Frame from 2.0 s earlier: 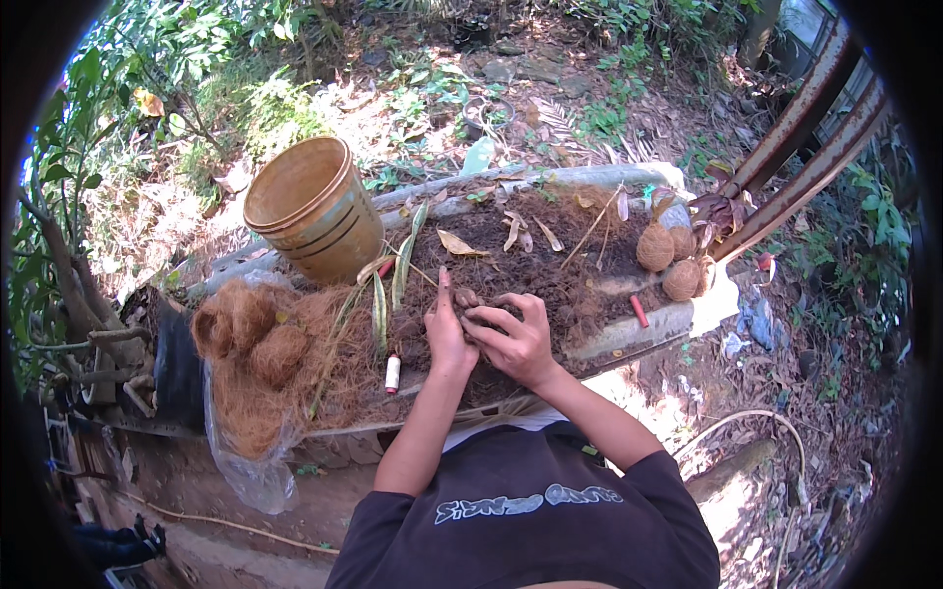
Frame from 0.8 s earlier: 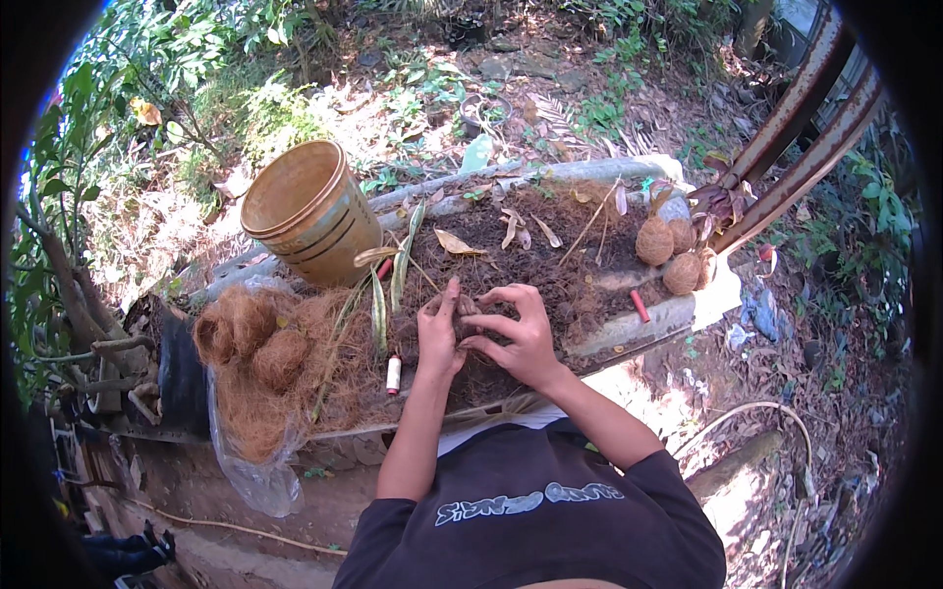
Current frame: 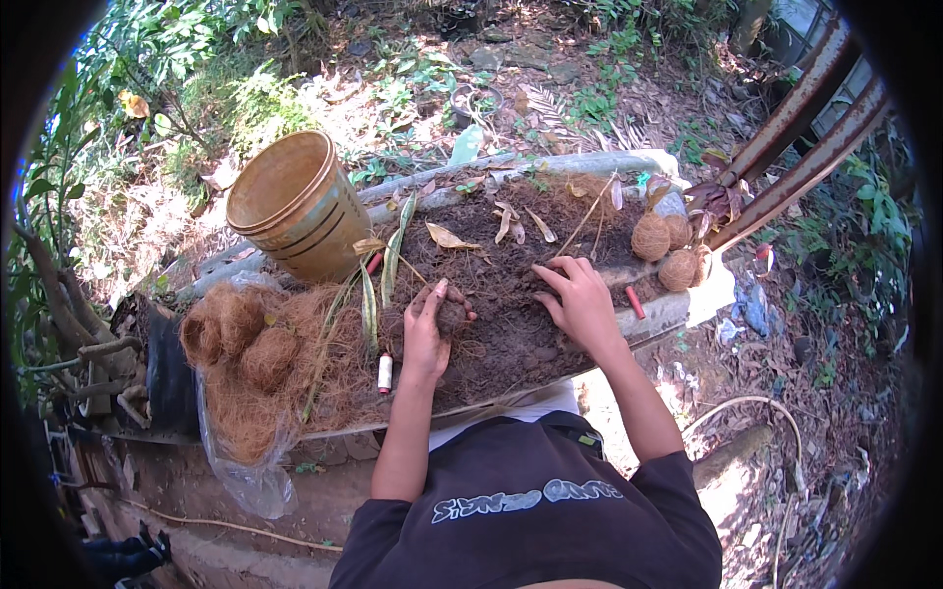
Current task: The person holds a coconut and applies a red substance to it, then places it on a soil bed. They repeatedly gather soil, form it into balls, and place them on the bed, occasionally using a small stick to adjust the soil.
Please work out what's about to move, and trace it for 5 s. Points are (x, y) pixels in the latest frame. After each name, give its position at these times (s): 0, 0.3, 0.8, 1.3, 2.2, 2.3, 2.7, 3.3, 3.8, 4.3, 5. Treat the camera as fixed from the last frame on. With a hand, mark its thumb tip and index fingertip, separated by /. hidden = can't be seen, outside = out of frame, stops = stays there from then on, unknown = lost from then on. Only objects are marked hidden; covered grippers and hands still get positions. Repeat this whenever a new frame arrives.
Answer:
soil ball with plant stem: (448, 315) (445, 320) (430, 321) (406, 323) (412, 325) (412, 324) (413, 326) (411, 325) (412, 325) (413, 328) (451, 320)
left hand: (439, 284)/(451, 297) (437, 292)/(448, 298) (422, 294)/(430, 291) (391, 298)/(399, 296) (403, 300)/(407, 296) (403, 301)/(407, 296) (408, 305)/(412, 299) (415, 307)/(418, 300) (419, 305)/(424, 300) (424, 306)/(427, 302) (456, 297)/(459, 289)
right hand: (543, 300)/(542, 284) (536, 289)/(536, 278) (502, 315)/(489, 298) (485, 311)/(472, 288) (460, 322)/(466, 288) (461, 321)/(466, 286) (457, 321)/(461, 288) (471, 322)/(463, 299) (498, 318)/(487, 302) (487, 303)/(486, 285) (479, 313)/(470, 295)

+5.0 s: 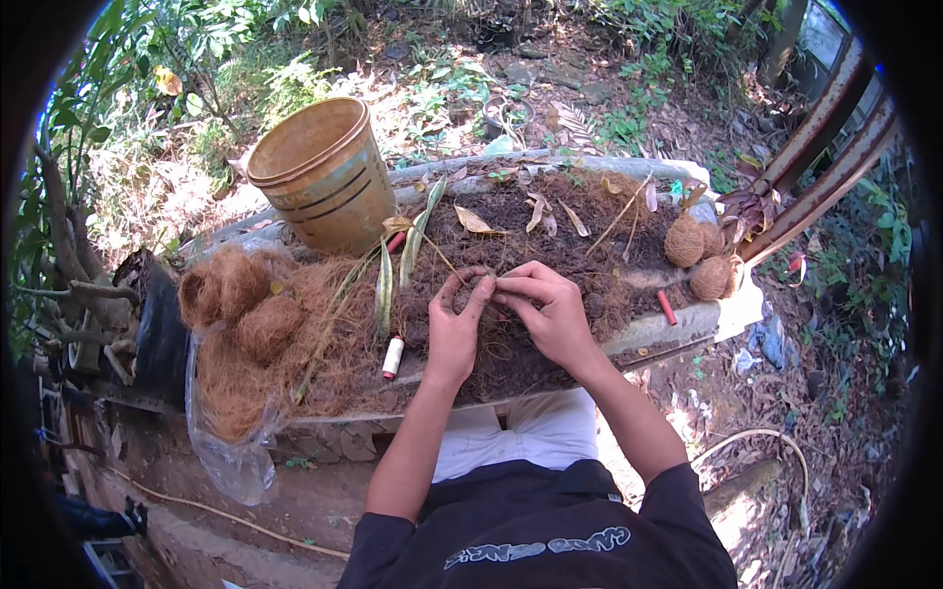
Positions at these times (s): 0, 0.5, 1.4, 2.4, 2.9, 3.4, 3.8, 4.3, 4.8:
left hand: (481, 281)/(484, 274) (469, 281)/(479, 274) (461, 275)/(465, 265) (442, 287)/(458, 281) (456, 276)/(469, 281) (463, 266)/(479, 275) (461, 263)/(481, 272) (442, 268)/(477, 269) (461, 260)/(485, 263)
right hand: (505, 299)/(498, 279) (501, 300)/(495, 277) (494, 328)/(488, 293) (501, 316)/(498, 290) (485, 339)/(474, 309) (492, 338)/(479, 314) (499, 324)/(489, 306) (495, 339)/(483, 320) (500, 341)/(479, 325)

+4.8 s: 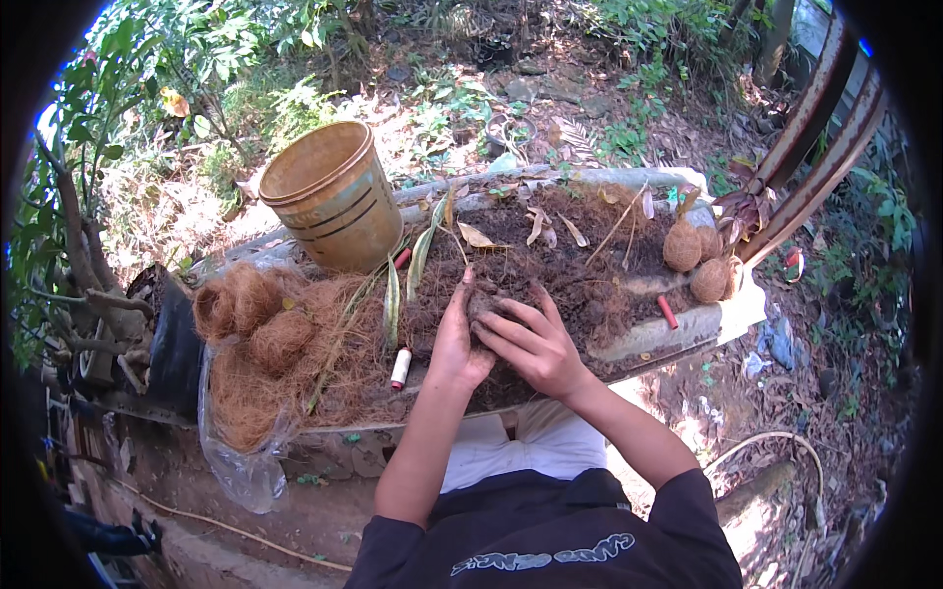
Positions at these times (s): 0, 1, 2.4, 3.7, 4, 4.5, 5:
soil ball with plant stem: (480, 314) (460, 328) (436, 321) (439, 330) (432, 332) (430, 334) (464, 325)
left hand: (463, 273)/(487, 275) (447, 285)/(464, 310) (436, 283)/(439, 283) (427, 300)/(433, 299) (418, 301)/(424, 300) (419, 304)/(424, 300) (472, 303)/(473, 290)
right hand: (503, 349)/(482, 334) (502, 322)/(490, 301) (522, 334)/(510, 309) (517, 350)/(503, 329) (511, 338)/(497, 321) (493, 317)/(489, 303) (492, 303)/(486, 291)

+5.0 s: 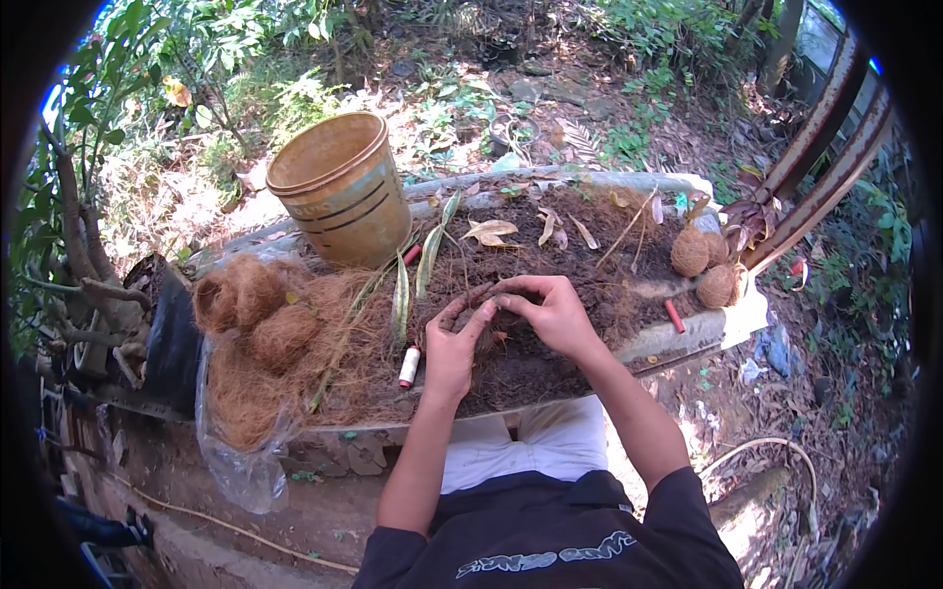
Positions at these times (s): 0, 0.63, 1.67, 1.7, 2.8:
soil ball with plant stem: (474, 324) (468, 325) (457, 334) (456, 333) (473, 337)
left hand: (485, 303)/(485, 289) (466, 296)/(468, 293) (434, 307)/(447, 304) (435, 306)/(450, 303) (465, 298)/(472, 291)
right hand: (504, 303)/(497, 290) (517, 304)/(508, 286) (518, 304)/(511, 286) (517, 305)/(509, 287) (493, 354)/(488, 317)

